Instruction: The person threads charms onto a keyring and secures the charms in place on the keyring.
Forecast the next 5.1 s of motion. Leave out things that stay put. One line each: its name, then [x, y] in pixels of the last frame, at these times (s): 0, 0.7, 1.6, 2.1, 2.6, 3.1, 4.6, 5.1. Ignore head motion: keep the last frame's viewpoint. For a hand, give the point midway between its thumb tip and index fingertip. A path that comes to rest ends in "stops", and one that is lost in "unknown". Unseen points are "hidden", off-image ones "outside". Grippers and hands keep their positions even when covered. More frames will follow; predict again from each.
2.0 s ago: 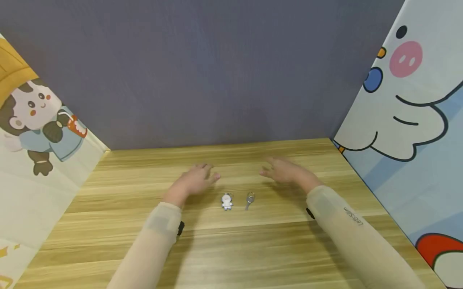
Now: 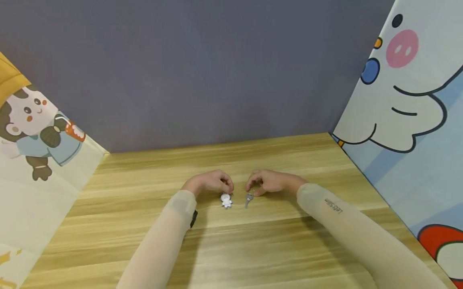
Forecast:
white cartoon charm: [226, 201] [228, 201] [227, 202] [227, 201] [226, 176] [231, 180] [227, 183] [225, 184]
silver key with ring: [249, 199] [248, 197] [249, 197] [248, 195] [255, 173] [253, 163] [244, 175] [239, 178]
left hand: [234, 194] [230, 195] [232, 194] [232, 186] [230, 167] [238, 164] [238, 167] [235, 169]
right hand: [252, 195] [251, 193] [252, 193] [254, 192] [256, 167] [255, 160] [241, 170] [238, 174]

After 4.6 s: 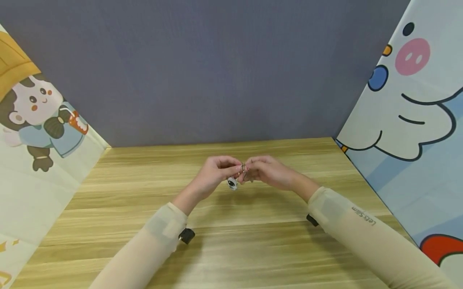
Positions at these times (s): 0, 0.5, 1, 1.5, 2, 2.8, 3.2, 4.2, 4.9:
silver key with ring: [250, 175] [244, 178] [247, 180] [244, 183] [245, 183] [242, 186] [243, 187] [250, 182] [248, 183]
left hand: [244, 168] [240, 169] [242, 168] [241, 169] [242, 170] [243, 172] [243, 173] [242, 170] [242, 177]
right hand: [246, 170] [243, 174] [244, 175] [243, 176] [243, 176] [243, 178] [245, 179] [250, 177] [250, 180]

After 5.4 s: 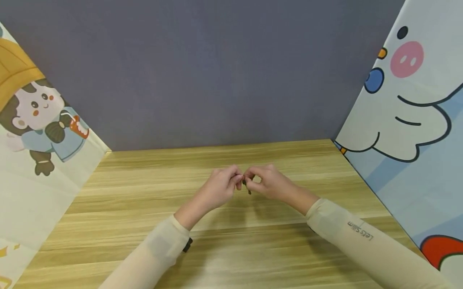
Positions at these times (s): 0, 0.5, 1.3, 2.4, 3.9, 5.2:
silver key with ring: [247, 185] [248, 189] [251, 179] [251, 182] [253, 179] [251, 176]

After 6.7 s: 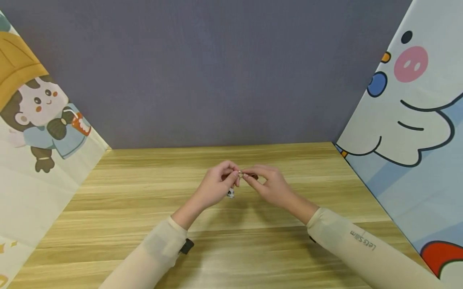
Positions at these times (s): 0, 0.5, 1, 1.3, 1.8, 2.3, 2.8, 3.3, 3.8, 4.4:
right hand: [244, 176] [246, 178] [246, 178] [246, 178] [246, 176] [246, 181] [249, 181] [249, 183] [249, 185] [248, 178]

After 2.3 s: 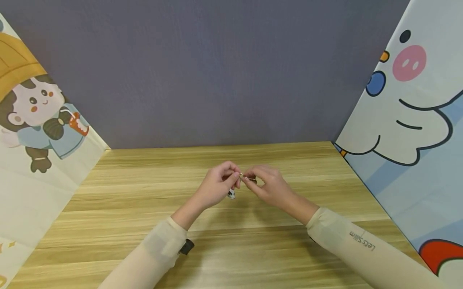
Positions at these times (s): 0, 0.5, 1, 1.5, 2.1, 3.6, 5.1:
silver key with ring: [251, 179] [253, 180] [253, 181] [252, 182] [254, 180] [255, 180] [260, 183]
left hand: [242, 177] [243, 178] [243, 179] [244, 181] [242, 177] [244, 178] [238, 197]
right hand: [245, 181] [248, 181] [248, 183] [248, 184] [246, 178] [248, 180] [258, 179]

